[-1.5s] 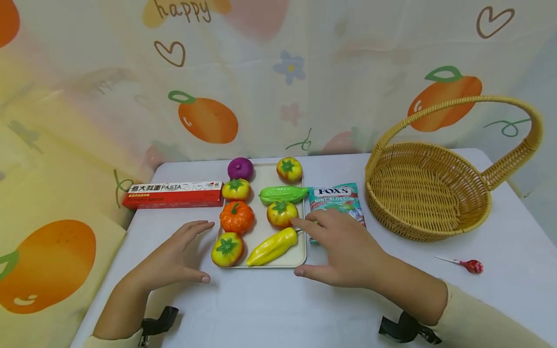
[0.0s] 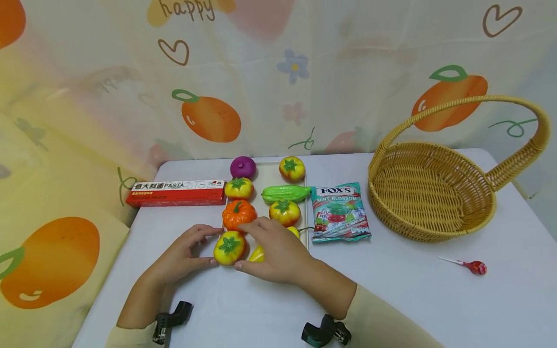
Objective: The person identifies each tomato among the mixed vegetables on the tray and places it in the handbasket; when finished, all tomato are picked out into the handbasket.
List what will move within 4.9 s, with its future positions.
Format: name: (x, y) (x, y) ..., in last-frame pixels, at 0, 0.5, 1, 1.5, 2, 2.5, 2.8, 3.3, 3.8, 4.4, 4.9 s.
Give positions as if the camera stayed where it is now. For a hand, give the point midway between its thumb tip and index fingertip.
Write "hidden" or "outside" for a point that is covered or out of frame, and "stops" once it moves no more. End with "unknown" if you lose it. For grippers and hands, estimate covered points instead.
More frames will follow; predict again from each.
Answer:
yellow-red tomato: (230, 248) (230, 248) (229, 249) (228, 249) (228, 249) (227, 248) (233, 245) (233, 248) (238, 248) (256, 243) (270, 236)
right hand: (231, 245) (222, 248) (221, 248) (222, 249) (222, 247) (221, 247) (225, 245) (224, 247) (230, 244) (248, 240) (262, 234)

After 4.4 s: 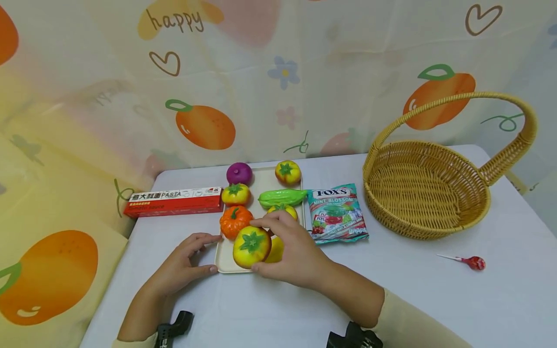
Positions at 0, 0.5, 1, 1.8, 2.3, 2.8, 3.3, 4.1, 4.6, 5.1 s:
yellow-red tomato: (252, 246) (265, 239) (284, 234) (302, 229) (314, 225) (329, 220) (337, 218) (354, 212) (364, 207) (376, 198)
right hand: (245, 245) (259, 238) (279, 232) (297, 228) (310, 224) (323, 219) (331, 216) (348, 210) (360, 205) (372, 197)

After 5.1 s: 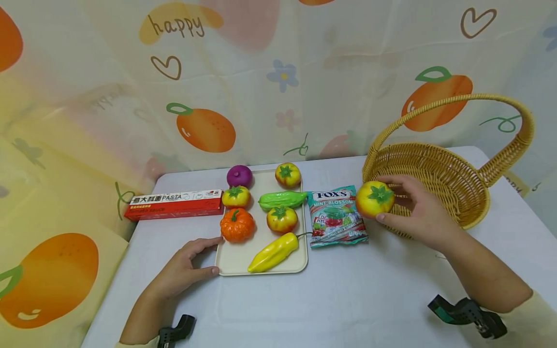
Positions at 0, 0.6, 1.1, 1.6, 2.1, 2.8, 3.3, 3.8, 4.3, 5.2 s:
yellow-red tomato: (375, 199) (383, 195) (390, 188) (394, 181) (396, 175) (395, 171) (395, 169) (393, 171) stops
right hand: (371, 198) (378, 193) (385, 183) (387, 177) (389, 172) (388, 166) stops

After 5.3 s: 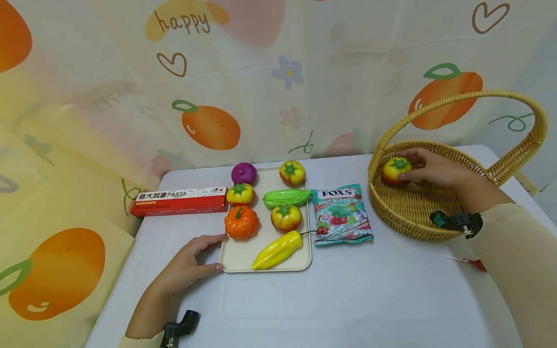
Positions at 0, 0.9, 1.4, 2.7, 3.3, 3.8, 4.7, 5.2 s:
right hand: (392, 165) (401, 152) (415, 149) (397, 179) (375, 194) (358, 201) (325, 210) (311, 210)

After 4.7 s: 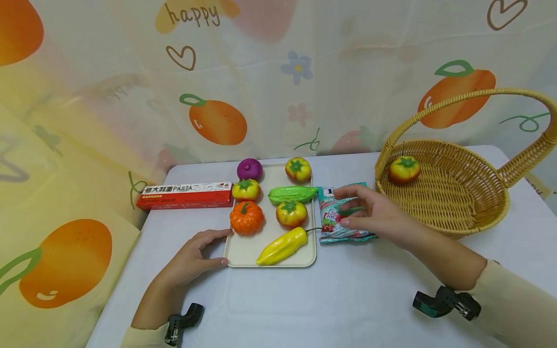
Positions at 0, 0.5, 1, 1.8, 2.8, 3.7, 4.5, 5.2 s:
yellow-red tomato: (292, 214) (292, 214) (292, 214) (292, 214) (289, 215) (287, 213) (294, 208) (309, 205)
right hand: (332, 207) (317, 207) (301, 206) (288, 207) (282, 212) (282, 211) (288, 206) (304, 202)

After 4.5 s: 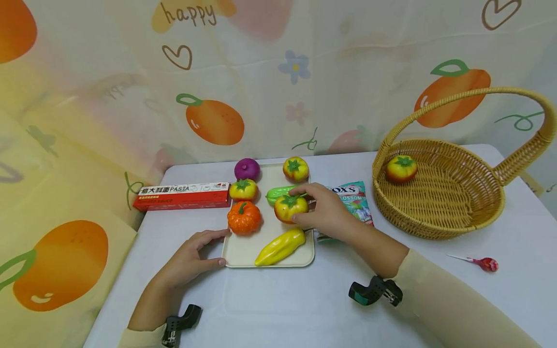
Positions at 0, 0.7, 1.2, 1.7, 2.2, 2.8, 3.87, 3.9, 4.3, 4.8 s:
yellow-red tomato: (292, 208) (307, 205) (323, 202) (347, 201) (363, 199) (387, 193) (431, 173) (431, 172) (436, 161) (437, 160)
right hand: (286, 205) (301, 202) (319, 198) (343, 197) (359, 194) (382, 190) (424, 167) (424, 166) (429, 152) (429, 151)

